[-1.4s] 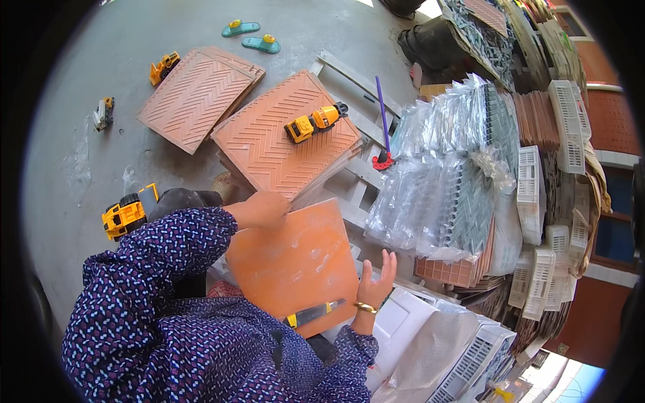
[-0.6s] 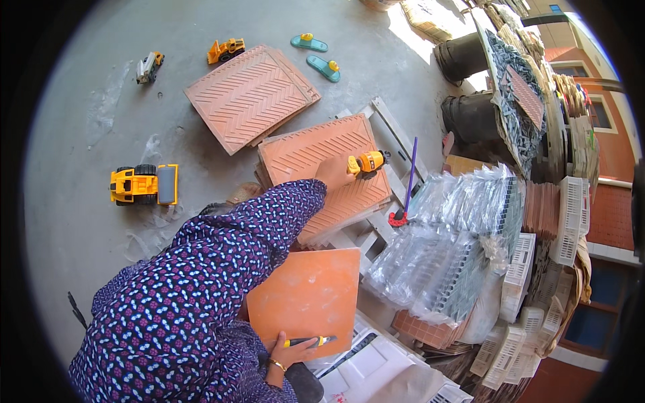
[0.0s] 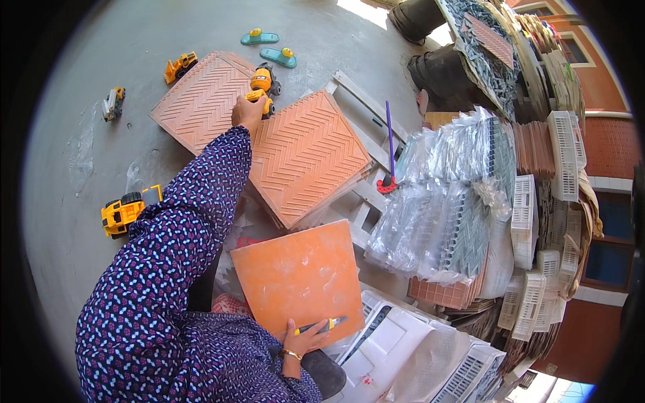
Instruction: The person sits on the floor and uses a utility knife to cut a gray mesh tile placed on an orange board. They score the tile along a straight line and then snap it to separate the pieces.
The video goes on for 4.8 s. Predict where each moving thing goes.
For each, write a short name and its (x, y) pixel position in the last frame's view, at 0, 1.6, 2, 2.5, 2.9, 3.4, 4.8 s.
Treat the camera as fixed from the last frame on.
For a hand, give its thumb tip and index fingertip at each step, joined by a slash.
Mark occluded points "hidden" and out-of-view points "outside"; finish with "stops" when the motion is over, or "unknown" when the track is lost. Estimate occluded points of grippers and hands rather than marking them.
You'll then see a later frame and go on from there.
yellow toy cement mixer truck: (262, 89) (156, 168) (164, 190) stops
terracotta herringbone mold tray: (305, 157) (305, 157) (305, 157) (299, 153) (283, 122) (186, 103) (214, 101)
left hand: (265, 96)/(247, 101) (168, 171)/(155, 180) (255, 176)/(252, 184) (263, 163)/(264, 176) (246, 122)/(245, 122) (162, 121)/(162, 121) (260, 157)/(259, 161)

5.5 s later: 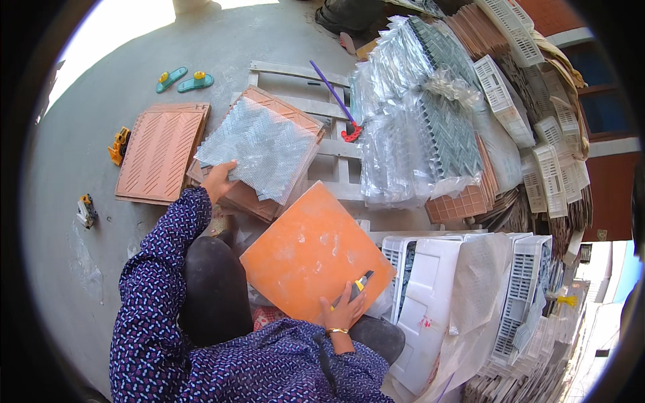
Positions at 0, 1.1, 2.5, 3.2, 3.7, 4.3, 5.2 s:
gray mesh-backed mosaic tile sheet: (258, 147) (330, 215) (321, 253) (327, 250) (327, 256) (325, 257) (326, 262)
yellow and black utility knife: (354, 289) (358, 285) (329, 305) (324, 313) (301, 278) (282, 245) (278, 284)
left hand: (236, 158)/(236, 157) (327, 221)/(323, 210) (272, 273)/(268, 273) (267, 224)/(266, 225) (269, 230)/(269, 230) (272, 231)/(270, 231) (251, 219)/(253, 217)
right hand: (322, 301)/(350, 284) (350, 289)/(375, 277) (325, 305)/(335, 289) (329, 308)/(309, 297) (299, 276)/(308, 251) (283, 259)/(286, 233) (283, 294)/(285, 269)

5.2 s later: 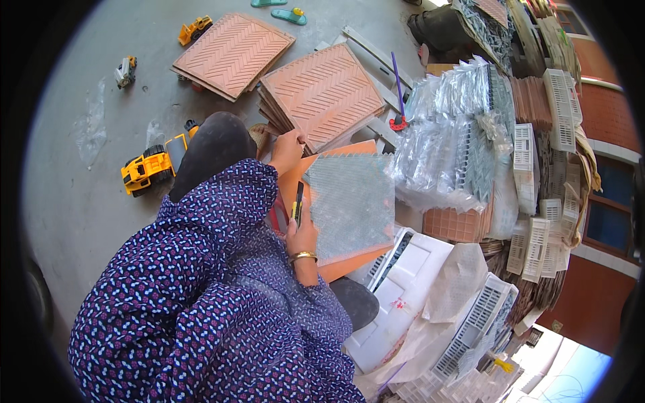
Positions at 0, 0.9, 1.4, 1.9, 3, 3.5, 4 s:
yellow and black utility knife: (297, 207) (381, 219) (364, 243) (350, 163) (346, 177) (345, 189) (333, 189)
left hand: (298, 142)/(299, 141) (304, 193)/(300, 194) (336, 148)/(332, 148) (340, 152)/(335, 152) stops
right hand: (296, 218)/(311, 195) (370, 225)/(385, 222) (356, 244)/(371, 236) (350, 177)/(356, 156) (346, 189)/(353, 168) (344, 192)/(350, 174) (333, 191)/(342, 174)

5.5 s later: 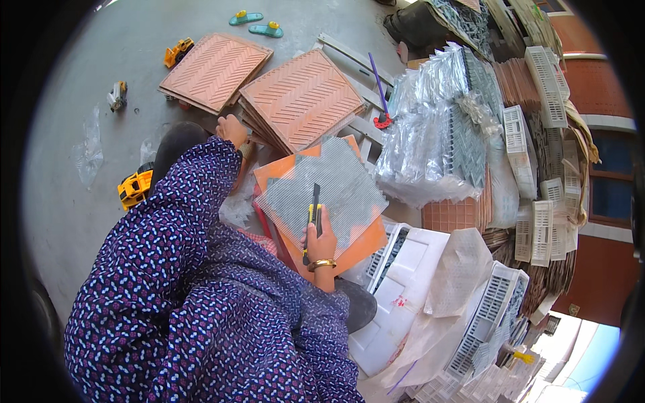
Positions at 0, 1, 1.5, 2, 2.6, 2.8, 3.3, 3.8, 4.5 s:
yellow and black utility knife: (313, 218) (301, 190) (305, 205) (296, 203) (279, 206) (277, 213) (293, 206) (276, 203) (276, 212)
left hand: (242, 127)/(237, 124) (291, 172)/(289, 172) (293, 173)/(292, 173) (291, 174)/(290, 171) (291, 173)/(290, 170) (281, 148)/(280, 145) (244, 129)/(239, 124) (267, 191)/(263, 190) (272, 192)/(267, 193)
right hand: (312, 225)/(326, 204) (302, 207)/(308, 184) (304, 213)/(310, 192) (294, 207)/(303, 188) (277, 206)/(289, 189) (279, 213)/(290, 196) (291, 220)/(301, 196) (277, 218)/(282, 194) (277, 230)/(284, 206)

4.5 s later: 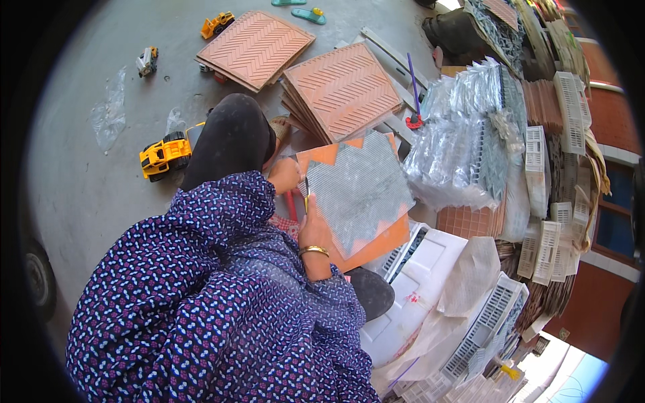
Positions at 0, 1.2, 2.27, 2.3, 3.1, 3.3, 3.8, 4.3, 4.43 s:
gray mesh-backed mosaic tile sheet: (358, 191) (344, 189) (341, 206) (340, 207) (345, 207) (347, 206) stops
yellow and black utility knife: (306, 199) (395, 183) (356, 168) (356, 169) (346, 181) (342, 184) (340, 185) (336, 205) (338, 203)
left hand: (303, 178)/(297, 178) (301, 170)/(295, 169) (352, 147)/(350, 149) (351, 147)/(350, 149) (352, 145)/(352, 146) (353, 145)/(350, 144) (341, 158)/(342, 153) (339, 164)/(337, 158) (337, 165)/(334, 158)
right hand: (305, 218)/(315, 194) (386, 196)/(402, 186) (353, 182)/(365, 163) (353, 182)/(365, 163) (344, 194)/(355, 173) (338, 198)/(350, 178) (339, 193)/(349, 174) (333, 212)/(345, 193) (337, 210)/(348, 191)

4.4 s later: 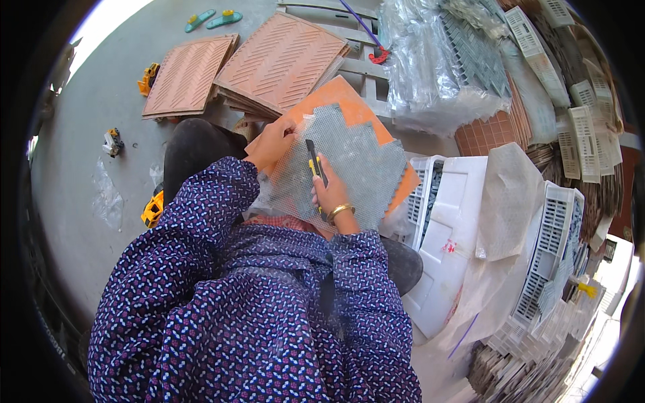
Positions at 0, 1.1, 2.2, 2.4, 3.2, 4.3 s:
yellow and black utility knife: (316, 172) (307, 173) (296, 178) (293, 188) (292, 189) (288, 192)
left hand: (297, 136)/(293, 131) (296, 149)/(293, 146) (290, 145)/(287, 145) (288, 145)/(285, 141) (284, 156)/(282, 152) (281, 149)/(279, 148)
right hand: (317, 179)/(322, 156) (304, 182)/(310, 161) (298, 192)/(301, 166) (297, 203)/(300, 177) (294, 203)/(295, 176) (290, 208)/(293, 182)

